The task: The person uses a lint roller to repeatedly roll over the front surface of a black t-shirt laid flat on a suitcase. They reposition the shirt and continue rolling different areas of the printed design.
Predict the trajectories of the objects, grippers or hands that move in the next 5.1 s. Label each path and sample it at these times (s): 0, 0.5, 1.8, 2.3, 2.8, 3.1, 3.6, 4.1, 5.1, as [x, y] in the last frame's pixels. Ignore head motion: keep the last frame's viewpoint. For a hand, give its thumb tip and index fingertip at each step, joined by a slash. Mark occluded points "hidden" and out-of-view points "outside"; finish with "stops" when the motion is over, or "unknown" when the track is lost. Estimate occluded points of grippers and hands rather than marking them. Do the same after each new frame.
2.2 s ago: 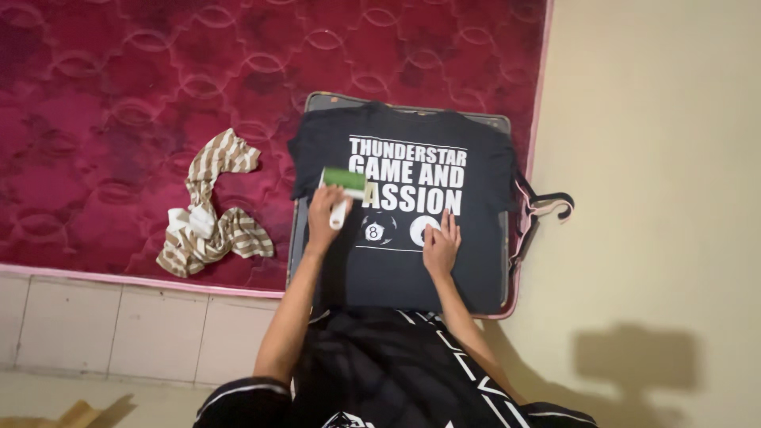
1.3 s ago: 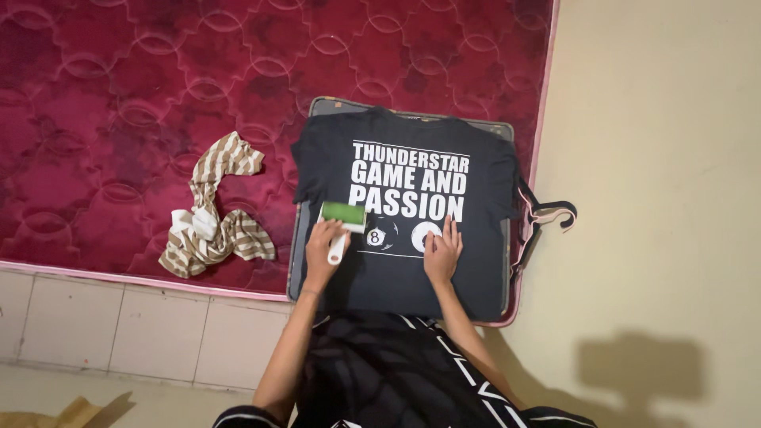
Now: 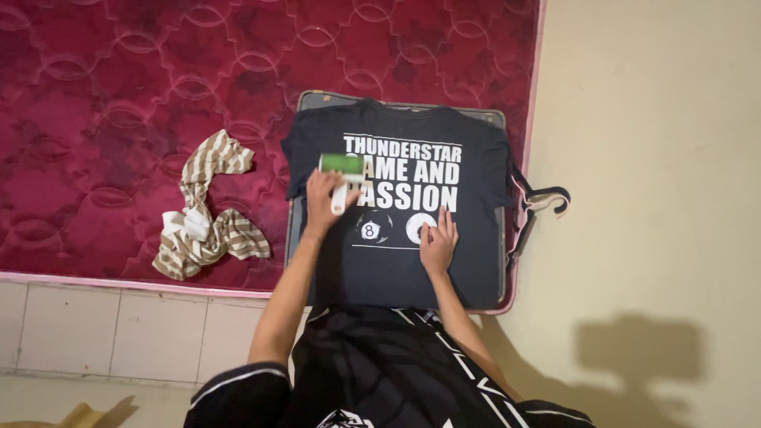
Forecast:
green and white lint roller: [341, 170] [344, 153] [365, 170] [369, 108] [361, 166] [350, 155] [351, 132] [350, 240] [326, 291]
left hand: [358, 194]/[342, 181] [351, 168]/[346, 162] [355, 189]/[366, 178] [364, 117]/[364, 115] [355, 185]/[364, 174] [345, 178]/[354, 164] [349, 147]/[353, 144] [345, 255]/[353, 245] [323, 313]/[327, 302]
right hand: [424, 225]/[428, 239] [424, 224]/[429, 240] [425, 226]/[429, 240] [426, 227]/[431, 243] [428, 225]/[433, 239] [429, 225]/[434, 240] [429, 226]/[436, 241] [427, 226]/[433, 238] [442, 269]/[459, 257]

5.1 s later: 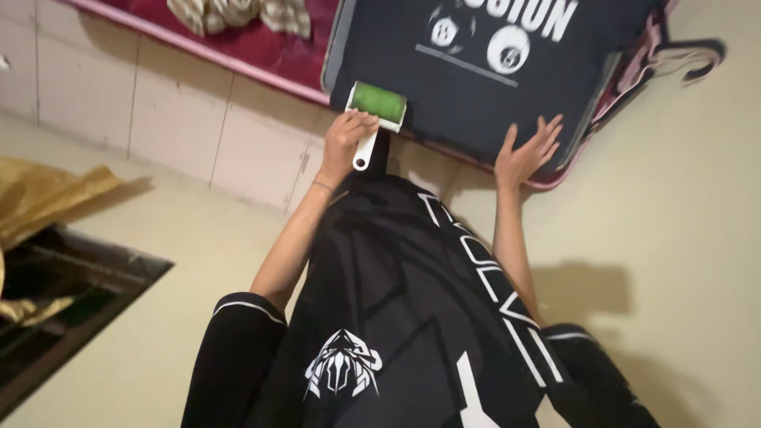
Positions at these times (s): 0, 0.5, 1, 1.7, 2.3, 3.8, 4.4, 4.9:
green and white lint roller: [377, 111] [380, 96] [382, 81] outside [380, 77] [390, 40] [387, 83] [396, 37]
right hand: [513, 126]/[542, 117] [509, 122]/[536, 113] [509, 111]/[535, 100] [515, 118]/[543, 108] [513, 116]/[540, 106] [517, 123]/[543, 114] stops

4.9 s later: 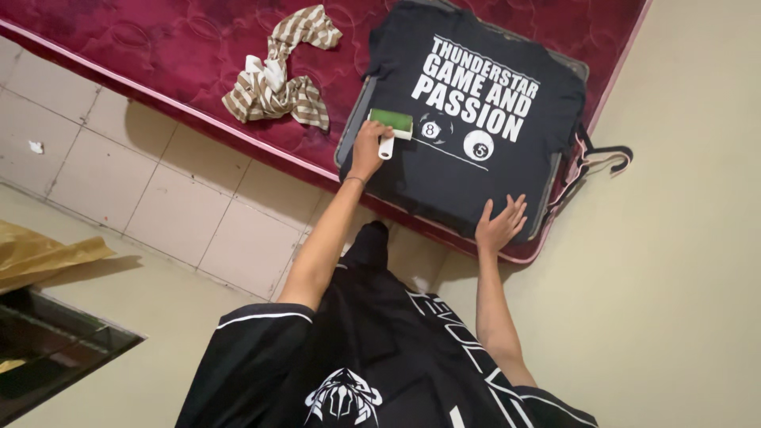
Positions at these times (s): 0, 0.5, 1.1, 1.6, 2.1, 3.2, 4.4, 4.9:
green and white lint roller: [390, 127] [383, 164] [394, 100] [376, 173] [398, 105] [368, 161] [373, 117] [351, 208]
left hand: [387, 140]/[391, 135] [379, 183]/[384, 173] [400, 121]/[394, 107] [371, 192]/[377, 183] [394, 114]/[399, 111] [363, 175]/[369, 168] [321, 207]/[331, 172] [321, 203]/[334, 164]
right hand: [489, 200]/[511, 194] [491, 201]/[512, 195] [490, 200]/[510, 194] [488, 200]/[509, 194] [494, 202]/[515, 196] [357, 207]/[361, 191] [375, 146]/[372, 129] [345, 234]/[343, 221]

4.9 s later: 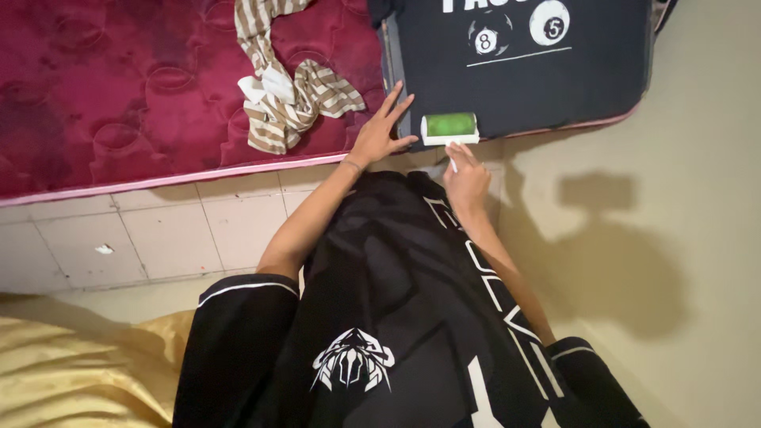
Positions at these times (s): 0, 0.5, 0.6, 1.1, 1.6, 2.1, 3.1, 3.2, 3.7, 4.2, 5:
green and white lint roller: [451, 131] [456, 17] [456, 17] [478, 136] [489, 4] [459, 56] [445, 90] [447, 69] [439, 69] [436, 46] [441, 114]
left hand: [416, 141]/[411, 94] [415, 148]/[412, 101] [414, 148]/[411, 101] [416, 144]/[412, 94] [421, 136]/[419, 91] [467, 101]/[452, 69] [458, 111]/[451, 107] [459, 93]/[452, 87] [450, 97]/[442, 89] [449, 72]/[439, 65] [453, 136]/[446, 131]
right hand: [456, 160]/[449, 148] [473, 32]/[467, 15] [475, 30]/[470, 14] [483, 165]/[477, 149] [496, 35]/[485, 21] [459, 95]/[449, 63] [530, 62]/[548, 35] [534, 61]/[551, 36] [534, 63]/[552, 38] [538, 52]/[552, 39] [542, 38]/[555, 28]

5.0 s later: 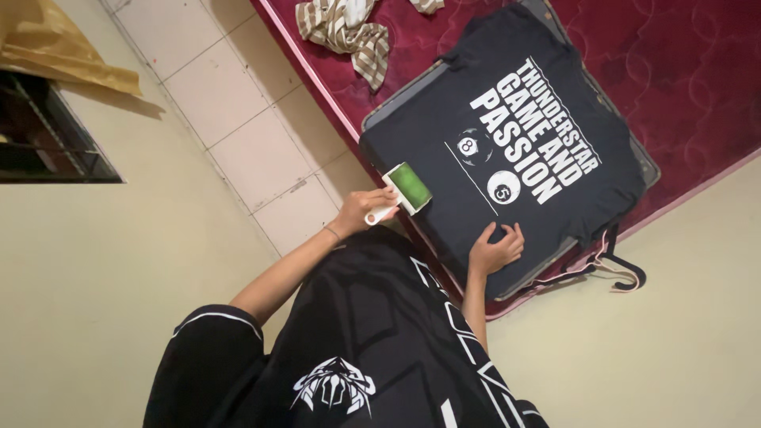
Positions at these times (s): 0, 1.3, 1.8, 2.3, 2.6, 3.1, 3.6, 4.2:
green and white lint roller: [405, 190] [419, 182] [450, 157] [421, 183] [460, 150] [448, 156] [484, 143] [442, 173]
left hand: [395, 210]/[395, 203] [409, 205]/[410, 198] [443, 178]/[443, 169] [412, 204]/[411, 196] [452, 173]/[452, 162] [437, 179]/[438, 169] [471, 161]/[473, 152] [425, 196]/[426, 189]

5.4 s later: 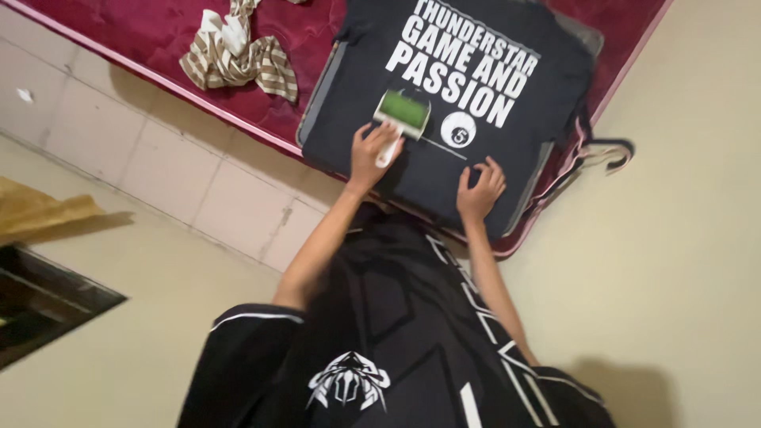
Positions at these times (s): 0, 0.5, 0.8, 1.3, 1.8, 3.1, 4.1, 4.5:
green and white lint roller: [402, 118] [397, 147] [396, 149] [405, 130] [392, 158] [445, 76] [466, 31] [465, 17]
left hand: [400, 142]/[397, 134] [392, 173]/[391, 166] [394, 175]/[390, 168] [404, 153]/[401, 146] [390, 182]/[387, 175] [371, 165]/[375, 144] [385, 128]/[391, 108] [384, 129]/[389, 108]
right hand: [466, 170]/[477, 167] [468, 179]/[478, 176] [467, 180]/[477, 177] [467, 176]/[477, 174] [468, 176]/[478, 173] [432, 112]/[427, 90] [468, 62]/[452, 43] [460, 52]/[449, 31]

